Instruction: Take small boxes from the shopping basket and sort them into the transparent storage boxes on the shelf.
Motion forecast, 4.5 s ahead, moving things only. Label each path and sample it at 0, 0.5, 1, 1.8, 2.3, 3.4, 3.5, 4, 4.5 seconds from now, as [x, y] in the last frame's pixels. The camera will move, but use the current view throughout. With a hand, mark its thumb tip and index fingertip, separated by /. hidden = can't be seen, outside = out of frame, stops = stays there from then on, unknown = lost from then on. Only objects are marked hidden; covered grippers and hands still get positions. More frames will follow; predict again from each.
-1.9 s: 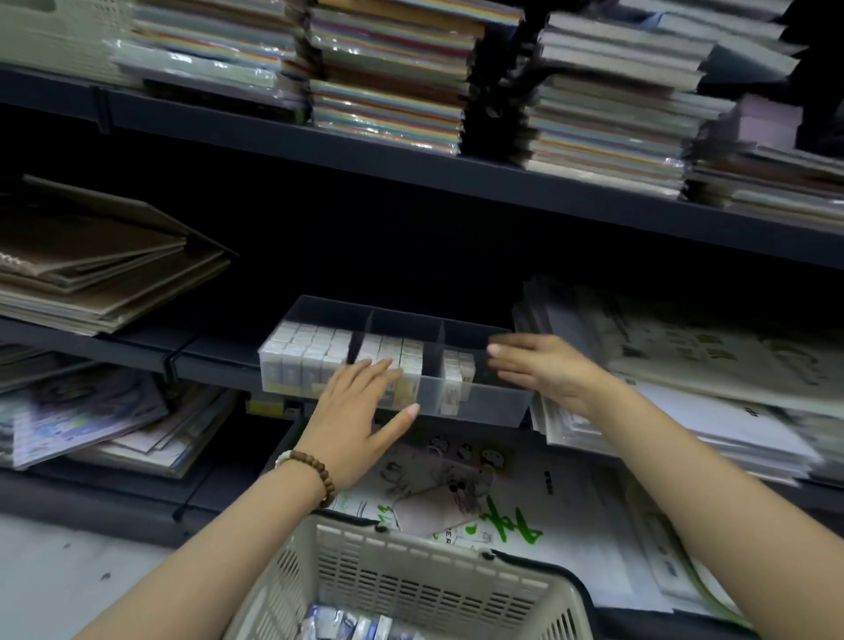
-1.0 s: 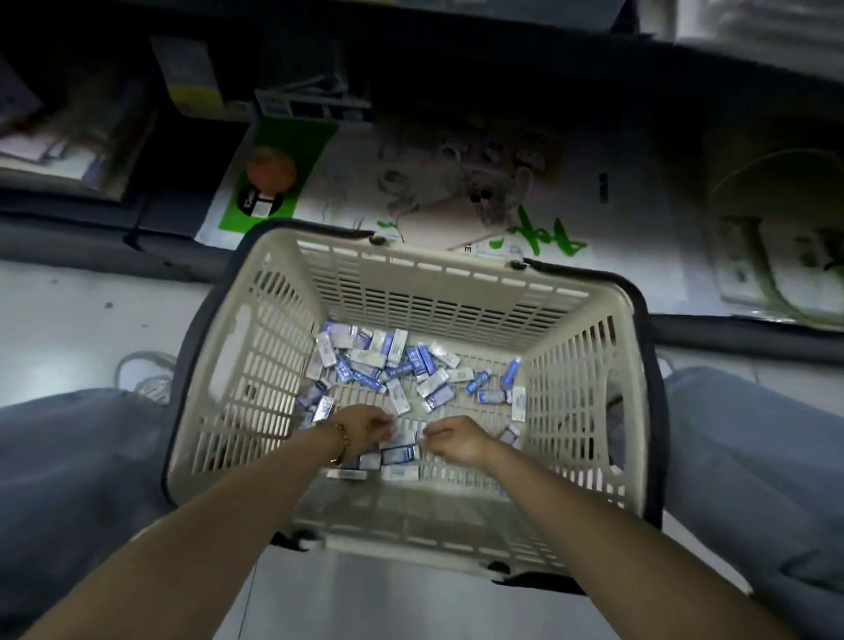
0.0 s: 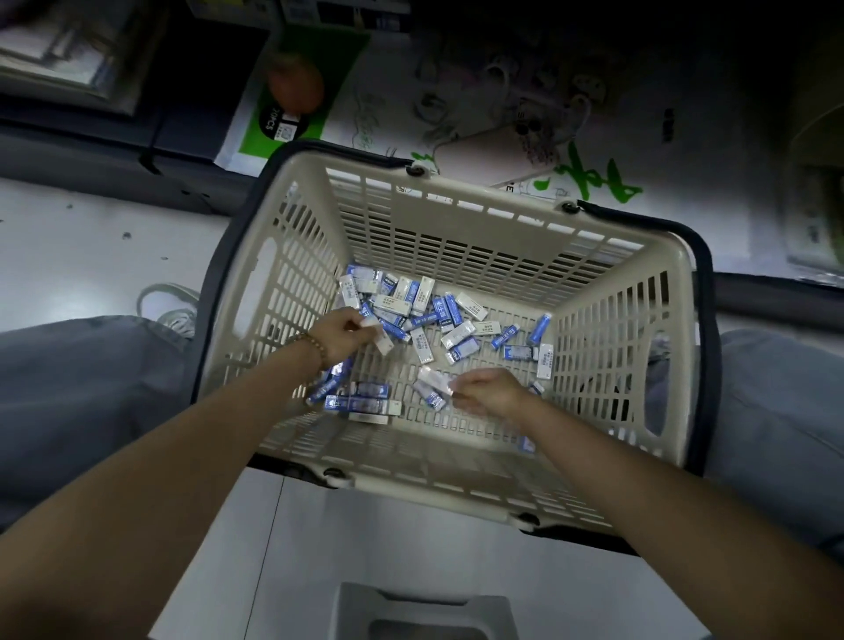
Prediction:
bunch of small white boxes: [378, 337] [393, 330] [367, 324] [456, 104] [511, 63] outside outside outside outside
left hand: [378, 331]/[371, 331] [393, 313]/[392, 325] [374, 302]/[373, 311] outside/[535, 35] outside unknown
right hand: [449, 388]/[449, 387] [417, 336]/[417, 337] [408, 350]/[424, 351] outside outside unknown

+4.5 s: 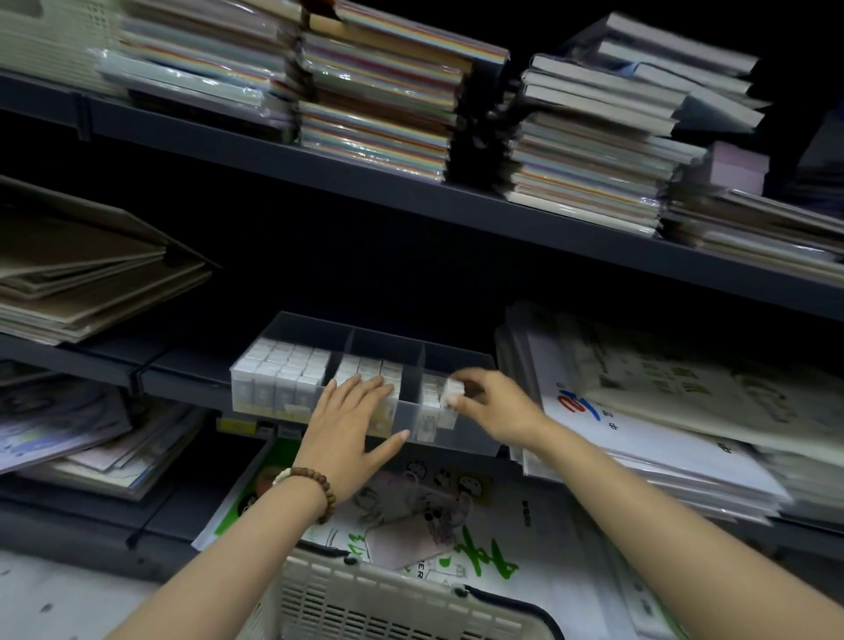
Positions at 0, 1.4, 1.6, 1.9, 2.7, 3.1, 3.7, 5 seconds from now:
left hand: [408, 425]/[394, 373] outside outside outside outside outside outside outside
right hand: [445, 393]/[448, 368] outside outside outside outside outside outside outside

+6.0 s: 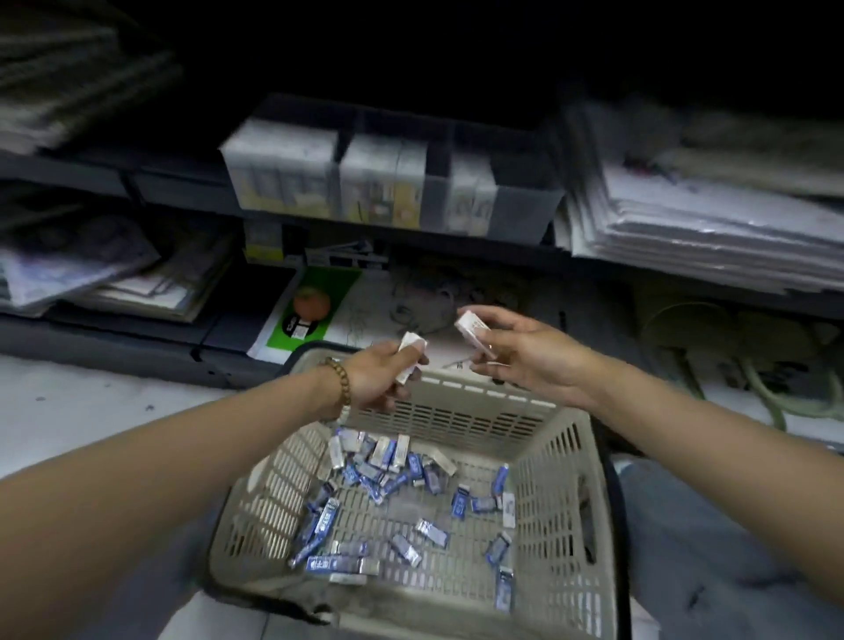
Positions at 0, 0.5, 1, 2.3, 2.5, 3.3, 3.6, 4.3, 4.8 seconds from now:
bunch of small white boxes: [410, 355] [472, 254] [470, 231] [499, 168] [498, 177] [490, 188] stops
left hand: [422, 337]/[425, 362] [456, 211]/[492, 259] [490, 261]/[464, 240] [418, 204]/[381, 130] [420, 206]/[381, 132] [408, 402]/[402, 363] [385, 475]/[378, 460] [408, 457]/[396, 436] [399, 455]/[396, 440]
right hand: [468, 334]/[456, 311] [496, 231]/[487, 228] [497, 220]/[479, 214] [488, 160]/[489, 170] [490, 164]/[488, 180] [487, 359]/[477, 359] [466, 456]/[472, 458] [428, 473]/[437, 463] [438, 454]/[441, 450]

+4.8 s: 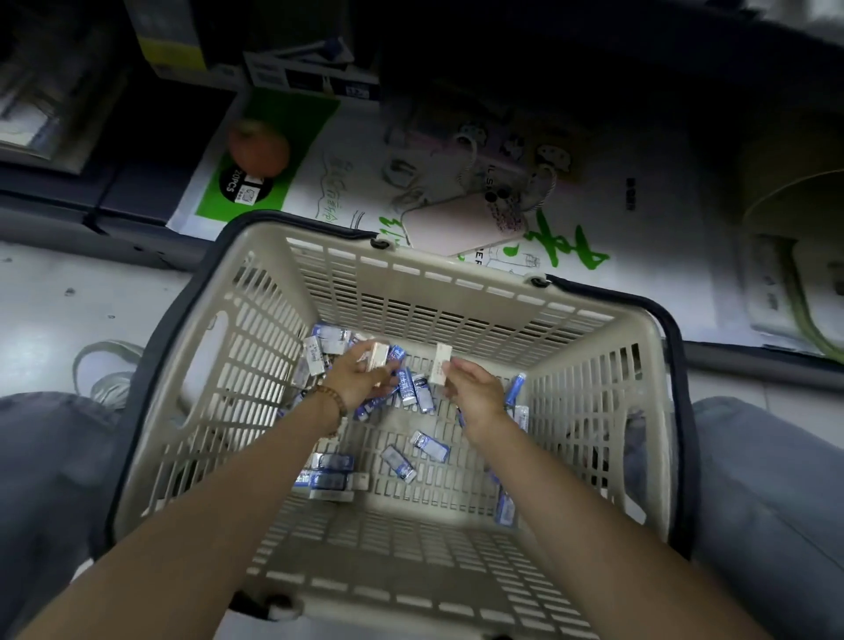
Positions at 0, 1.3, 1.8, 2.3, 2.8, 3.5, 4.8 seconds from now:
bunch of small white boxes: [378, 356] [388, 413] [359, 257] [423, 82] [495, 125] [537, 75] outside
left hand: [392, 367]/[389, 347] [408, 411]/[407, 419] [377, 234]/[382, 268] outside [500, 29]/[563, 28] outside outside
right hand: [442, 367]/[446, 360] [486, 433]/[496, 424] [510, 248]/[505, 243] unknown

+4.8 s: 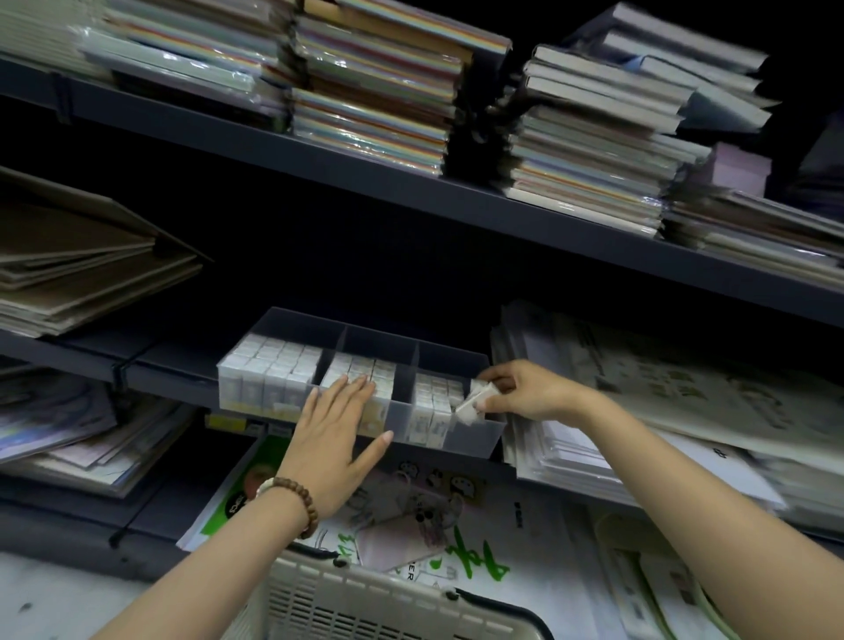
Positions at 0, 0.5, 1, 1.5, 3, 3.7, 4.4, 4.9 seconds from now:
bunch of small white boxes: [476, 402] [463, 383] [437, 428] [432, 420] [458, 407] [460, 425] stops
left hand: [390, 427]/[373, 372] [404, 377]/[427, 386] [442, 411]/[450, 448] [443, 405]/[449, 438] [411, 456]/[398, 382] outside outside outside
right hand: [472, 404]/[475, 378] [470, 390]/[449, 367] [442, 448]/[427, 406] [446, 435]/[431, 392] [438, 431]/[447, 381] outside outside outside

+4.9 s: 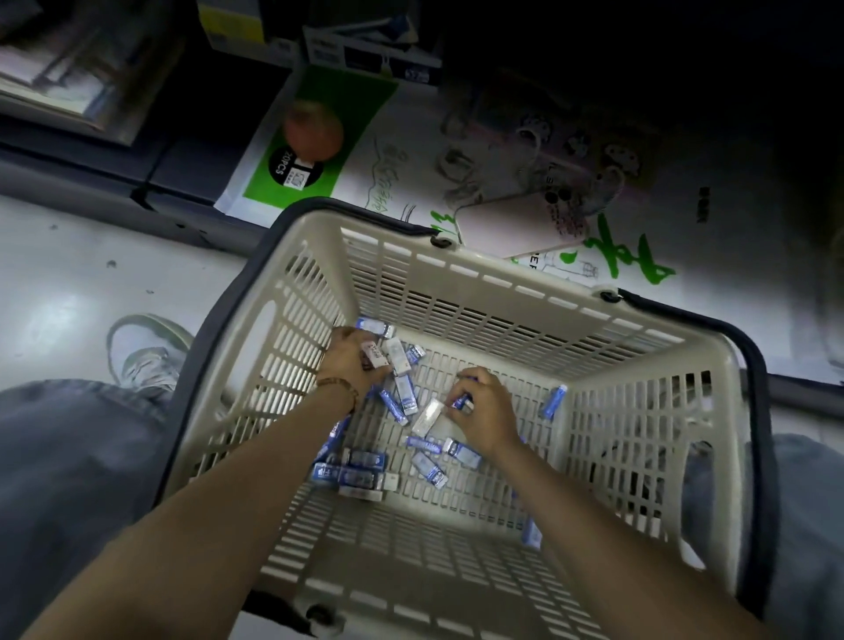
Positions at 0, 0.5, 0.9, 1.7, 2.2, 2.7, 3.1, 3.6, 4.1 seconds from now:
bunch of small white boxes: [374, 354] [358, 361] [368, 394] [353, 365] [361, 362] [439, 191] hidden [807, 222] hidden
left hand: [383, 370]/[375, 339] [362, 377]/[359, 351] [372, 374]/[378, 382] [361, 347]/[364, 345] [371, 335]/[378, 356] [495, 57]/[530, 140] unknown
right hand: [442, 409]/[448, 396] [424, 419]/[438, 406] [444, 425]/[451, 394] [404, 359]/[421, 349] [434, 347]/[444, 347] [787, 66]/[766, 49] unknown

